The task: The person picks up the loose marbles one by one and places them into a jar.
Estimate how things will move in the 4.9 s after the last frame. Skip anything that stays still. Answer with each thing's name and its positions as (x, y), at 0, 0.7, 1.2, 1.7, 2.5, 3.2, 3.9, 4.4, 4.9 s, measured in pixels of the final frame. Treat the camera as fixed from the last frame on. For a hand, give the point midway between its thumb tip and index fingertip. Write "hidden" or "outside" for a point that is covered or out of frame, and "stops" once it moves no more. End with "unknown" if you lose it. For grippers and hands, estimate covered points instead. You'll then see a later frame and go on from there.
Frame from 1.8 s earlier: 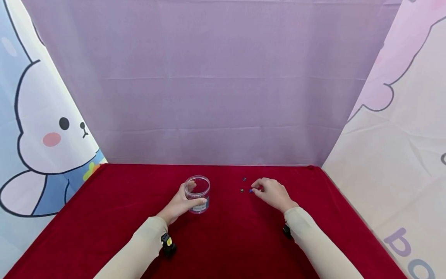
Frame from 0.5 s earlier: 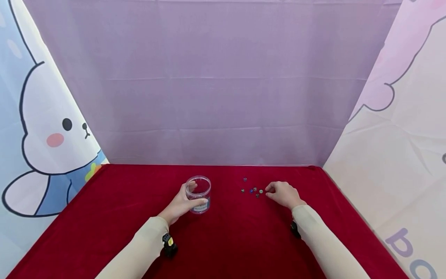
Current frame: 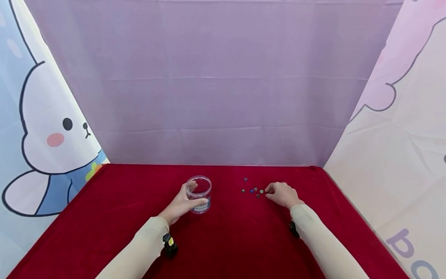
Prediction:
small glass marble: (266, 193) (266, 192) (266, 192) (264, 192) (256, 188) (243, 186) (231, 184) (223, 182) (215, 181)
right hand: (265, 195) (265, 195) (265, 194) (263, 193) (255, 190) (242, 188) (229, 186) (221, 185) (213, 183)

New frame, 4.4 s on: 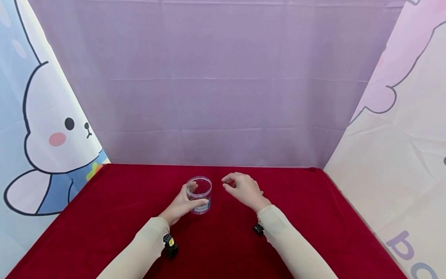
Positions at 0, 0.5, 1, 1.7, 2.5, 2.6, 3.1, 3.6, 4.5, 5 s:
small glass marble: (224, 182) (215, 182) (210, 182) (204, 184) hidden hidden hidden hidden hidden hidden
right hand: (221, 185) (213, 184) (208, 184) (201, 186) (204, 187) (206, 186) (216, 186) (230, 190) (249, 191) (255, 195)

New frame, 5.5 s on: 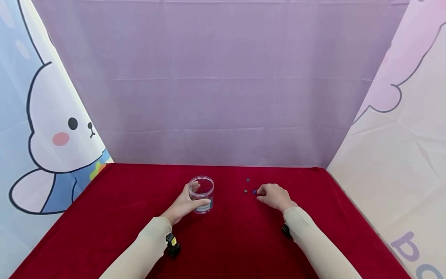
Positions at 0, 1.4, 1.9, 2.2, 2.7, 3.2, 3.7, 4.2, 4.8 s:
dark green marble: (260, 196) (260, 196) (257, 193) (254, 191) (249, 188) (244, 185) (236, 183) (227, 181) (216, 181)
right hand: (257, 197) (258, 198) (255, 195) (252, 193) (248, 190) (241, 188) (234, 186) (224, 183) (214, 183)

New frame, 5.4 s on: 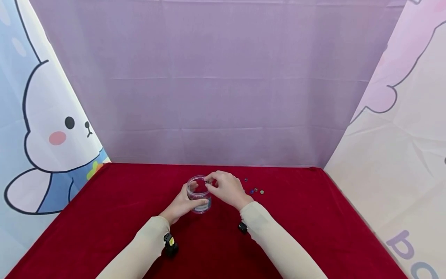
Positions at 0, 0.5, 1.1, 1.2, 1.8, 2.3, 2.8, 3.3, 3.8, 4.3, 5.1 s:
right hand: (204, 184) (205, 184) (212, 185) (214, 186) (228, 187) (241, 187) (251, 185) (258, 189) (259, 192) stops

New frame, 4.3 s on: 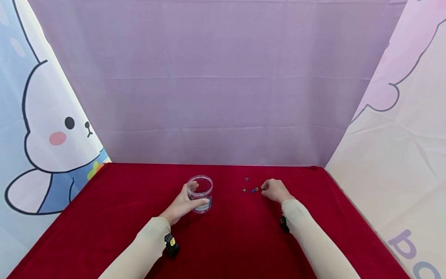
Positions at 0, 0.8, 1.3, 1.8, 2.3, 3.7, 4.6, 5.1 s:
pale green marble: (263, 189) (263, 189) (261, 190) (255, 185) (246, 182) (216, 180) (205, 183) hidden
right hand: (261, 192) (261, 192) (260, 192) (253, 187) (245, 184) (214, 183) (203, 184) (206, 184)

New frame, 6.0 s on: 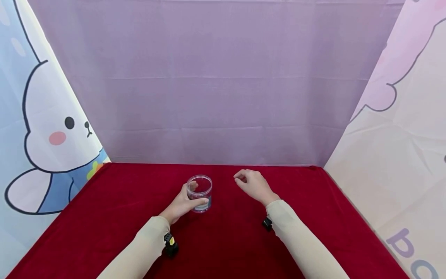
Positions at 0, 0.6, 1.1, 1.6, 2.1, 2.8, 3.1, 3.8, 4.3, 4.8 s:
amber-green marble: (255, 188) (255, 188) (255, 188) (255, 188) (256, 188) (256, 188) (256, 188) (251, 183) (244, 180) (232, 177)
right hand: (233, 181) (250, 183) (254, 188) (254, 190) (254, 190) (255, 190) (255, 190) (249, 186) (241, 181) (229, 180)

